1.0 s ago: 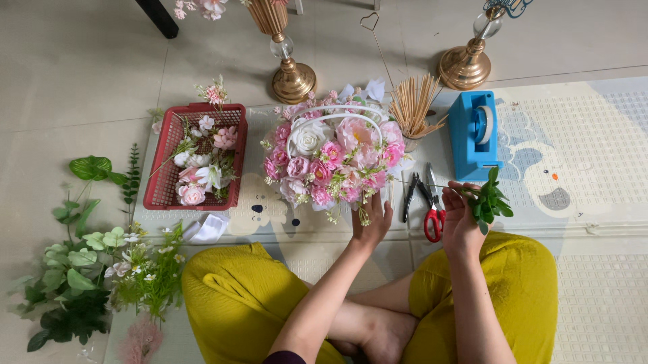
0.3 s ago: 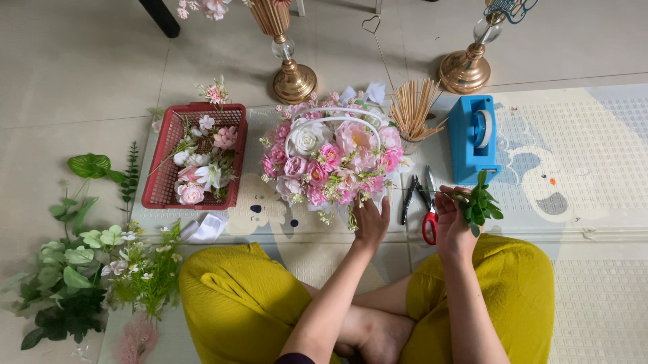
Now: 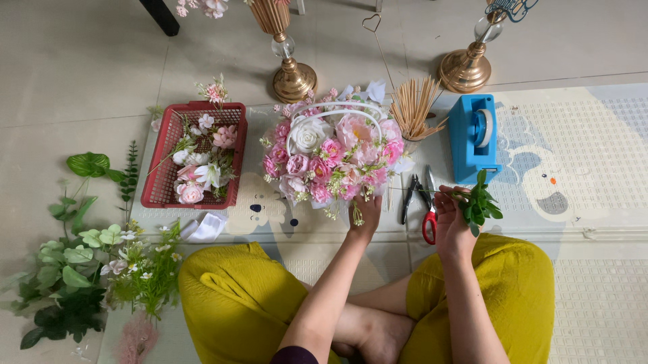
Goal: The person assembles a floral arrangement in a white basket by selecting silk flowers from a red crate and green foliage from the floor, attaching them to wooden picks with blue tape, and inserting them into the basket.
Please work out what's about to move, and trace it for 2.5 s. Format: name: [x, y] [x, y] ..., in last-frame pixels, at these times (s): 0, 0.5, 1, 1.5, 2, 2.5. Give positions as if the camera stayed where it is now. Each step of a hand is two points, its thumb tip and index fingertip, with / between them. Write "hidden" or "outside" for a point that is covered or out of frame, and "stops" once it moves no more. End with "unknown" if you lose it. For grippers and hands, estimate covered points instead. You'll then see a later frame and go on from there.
white basket of pink and white flowers: [332, 152] [330, 150] [331, 151] [339, 146] [359, 146] [359, 148]
left hand: [384, 192]/[374, 187] [368, 189]/[365, 184] [366, 188]/[367, 180] [354, 192]/[361, 180] [372, 206]/[371, 190] [372, 193]/[368, 194]

